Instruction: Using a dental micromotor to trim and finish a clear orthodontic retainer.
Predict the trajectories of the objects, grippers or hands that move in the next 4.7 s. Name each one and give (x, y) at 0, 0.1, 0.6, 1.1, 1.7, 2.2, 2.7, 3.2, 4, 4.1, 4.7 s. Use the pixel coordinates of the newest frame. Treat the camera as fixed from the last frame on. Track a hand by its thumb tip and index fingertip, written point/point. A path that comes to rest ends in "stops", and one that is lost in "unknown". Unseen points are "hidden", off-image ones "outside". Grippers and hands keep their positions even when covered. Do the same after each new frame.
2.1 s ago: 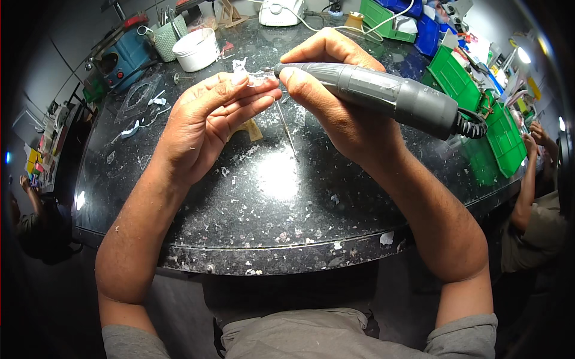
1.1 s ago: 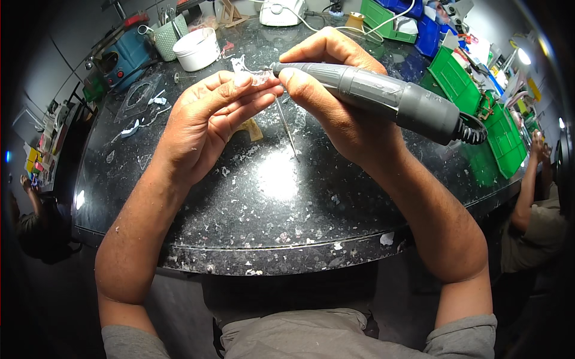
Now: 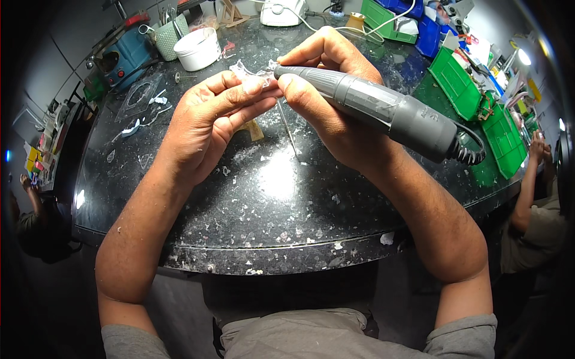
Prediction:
gray dental micromotor handpiece: (371, 103) (371, 106) (383, 92) (380, 83) (376, 93) (375, 95) (374, 100) (373, 106) (368, 106) (371, 106) (370, 114)
clear orthodontic retainer: (255, 75) (257, 75) (261, 75) (272, 75) (253, 71) (255, 72) (255, 72) (256, 71) (260, 66) stops
left hand: (250, 79)/(265, 80) (250, 79)/(265, 80) (254, 84)/(264, 84) (240, 72)/(257, 69) (227, 66)/(243, 58) (234, 68)/(245, 59) (232, 68)/(244, 63) (233, 69)/(244, 66) (234, 70)/(249, 70) (237, 72)/(251, 70) (247, 79)/(254, 74)
right hand: (284, 82)/(290, 66) (284, 83)/(290, 67) (293, 55)/(300, 38) (300, 51)/(299, 35) (292, 76)/(288, 59) (290, 79)/(285, 63) (285, 81)/(285, 62) (282, 85)/(285, 64) (282, 82)/(285, 60) (284, 82)/(288, 59) (281, 85)/(285, 63)

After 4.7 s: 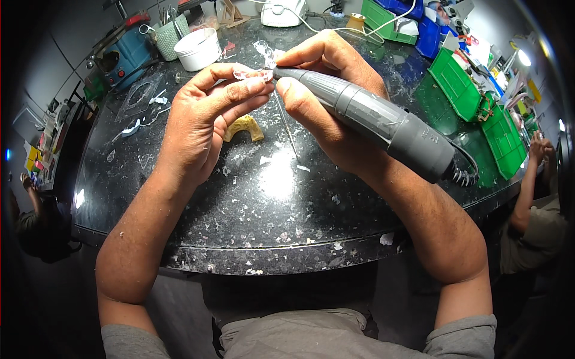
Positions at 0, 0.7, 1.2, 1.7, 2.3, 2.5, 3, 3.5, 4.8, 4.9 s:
gray dental micromotor handpiece: (370, 115) (376, 69) (382, 74) (376, 123) (371, 123) (372, 125) (374, 124) (375, 125) (387, 122) (384, 123)
clear orthodontic retainer: (263, 68) (274, 69) (268, 55) (254, 41) (262, 42) stops
left hand: (248, 79)/(254, 74) (252, 86)/(253, 66) (243, 77)/(264, 83) (222, 63)/(255, 74) (235, 72)/(258, 75) (243, 73)/(262, 76) unknown
right hand: (282, 86)/(286, 64) (314, 39)/(284, 50) (294, 60)/(295, 33) (284, 87)/(289, 45) (285, 95)/(285, 62) (284, 96)/(287, 61) (286, 93)/(288, 61) (287, 92)/(290, 60) (297, 83)/(300, 58) (298, 82)/(303, 60)

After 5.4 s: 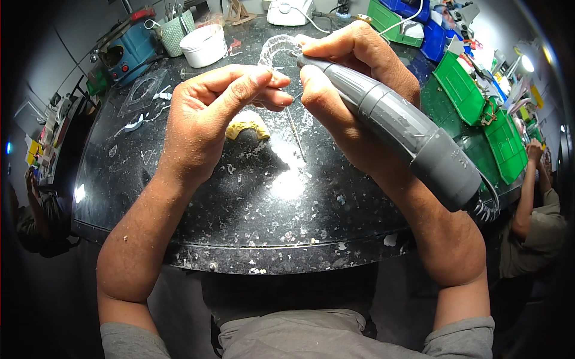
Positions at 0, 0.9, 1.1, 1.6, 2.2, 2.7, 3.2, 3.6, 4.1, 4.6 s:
gray dental micromotor handpiece: (394, 119) (395, 120) (394, 120) (394, 120) (392, 123) (389, 125) (390, 124) (412, 77) (380, 84) (394, 83)
clear orthodontic retainer: (277, 42) (277, 44) (277, 44) (277, 45) (277, 46) (277, 45) (276, 45) (275, 43) (277, 55) (282, 63)
left hand: (258, 76)/(277, 78) (262, 78)/(277, 79) (263, 79)/(278, 79) (265, 81)/(279, 79) (266, 82)/(278, 80) (266, 82)/(277, 78) (265, 80)/(276, 81) (252, 71)/(265, 75) (264, 82)/(263, 52) (265, 84)/(266, 65)
right hand: (308, 75)/(314, 54) (306, 73)/(310, 53) (306, 73)/(309, 51) (304, 75)/(306, 53) (293, 84)/(301, 53) (299, 86)/(301, 58) (300, 90)/(300, 65) (337, 26)/(347, 11) (307, 67)/(313, 28) (307, 63)/(312, 23)

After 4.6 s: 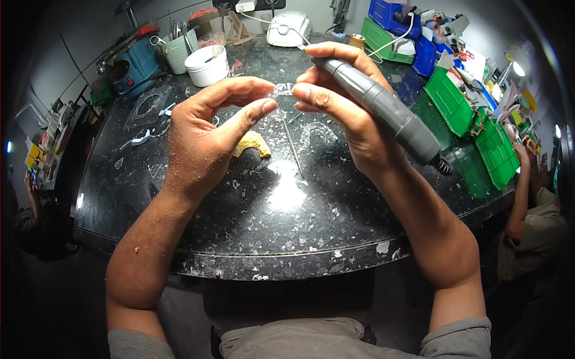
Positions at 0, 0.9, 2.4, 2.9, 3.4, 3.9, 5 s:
gray dental micromotor handpiece: (382, 106) (380, 101) (396, 118) (396, 115) (391, 121) (386, 129) (385, 94)
clear orthodontic retainer: (283, 90) (281, 108) (277, 98) (276, 97) (277, 100) (280, 102) (281, 90)
left hand: (268, 108)/(269, 91) (271, 109)/(278, 97) (268, 112)/(271, 99) (267, 111)/(269, 99) (273, 112)/(269, 103) (275, 114)/(269, 109) (262, 106)/(260, 88)
right hand: (305, 91)/(310, 52) (306, 83)/(299, 58) (312, 90)/(315, 88) (312, 89)/(313, 90) (309, 93)/(312, 87) (297, 104)/(303, 94) (317, 69)/(309, 55)

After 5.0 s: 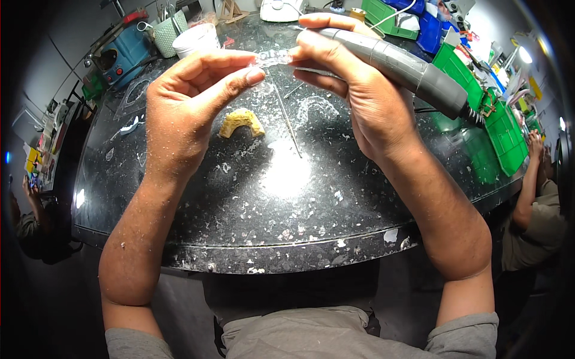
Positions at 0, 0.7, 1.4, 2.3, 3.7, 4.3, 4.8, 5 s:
gray dental micromotor handpiece: (394, 63) (412, 64) (402, 69) (401, 69) (410, 53) (399, 62) (393, 60) (391, 60)
clear orthodontic retainer: (272, 59) (270, 60) (269, 64) (271, 66) (265, 62) (263, 63) (261, 69) (261, 70)
left hand: (252, 78)/(250, 59) (246, 78)/(245, 59) (248, 80)/(248, 61) (253, 85)/(253, 64) (244, 79)/(244, 61) (241, 81)/(244, 61) (235, 83)/(245, 63) (234, 84)/(245, 62)
right hand: (313, 33)/(304, 21) (309, 35)/(309, 42) (303, 52)/(316, 51) (303, 53)/(315, 50) (321, 25)/(305, 29) (300, 61)/(295, 50) (299, 66)/(289, 54) (300, 67)/(288, 54)

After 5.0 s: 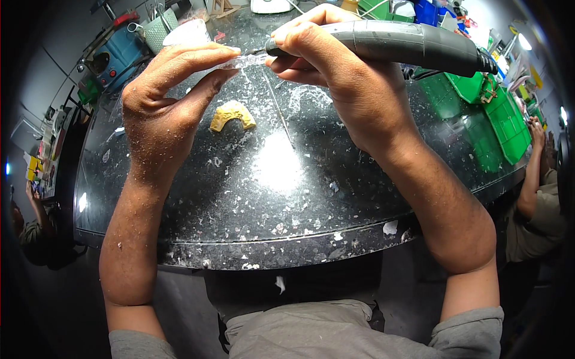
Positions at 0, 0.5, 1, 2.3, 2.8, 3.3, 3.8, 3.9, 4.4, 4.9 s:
gray dental micromotor handpiece: (382, 42) (382, 43) (367, 45) (389, 44) (389, 42) stops
left hand: (221, 77)/(230, 54) (234, 78)/(236, 57) (236, 71)/(237, 51) (218, 73)/(219, 56) (222, 75)/(223, 59) (223, 76)/(224, 60) (225, 77)/(226, 61) (225, 77)/(227, 61) (234, 77)/(233, 59) (227, 81)/(229, 61)
right hand: (286, 55)/(273, 42) (282, 52)/(273, 36) (266, 50)/(262, 22) (277, 37)/(286, 32) (284, 36)/(290, 31) (291, 32)/(300, 34) (287, 36)/(297, 39) stops

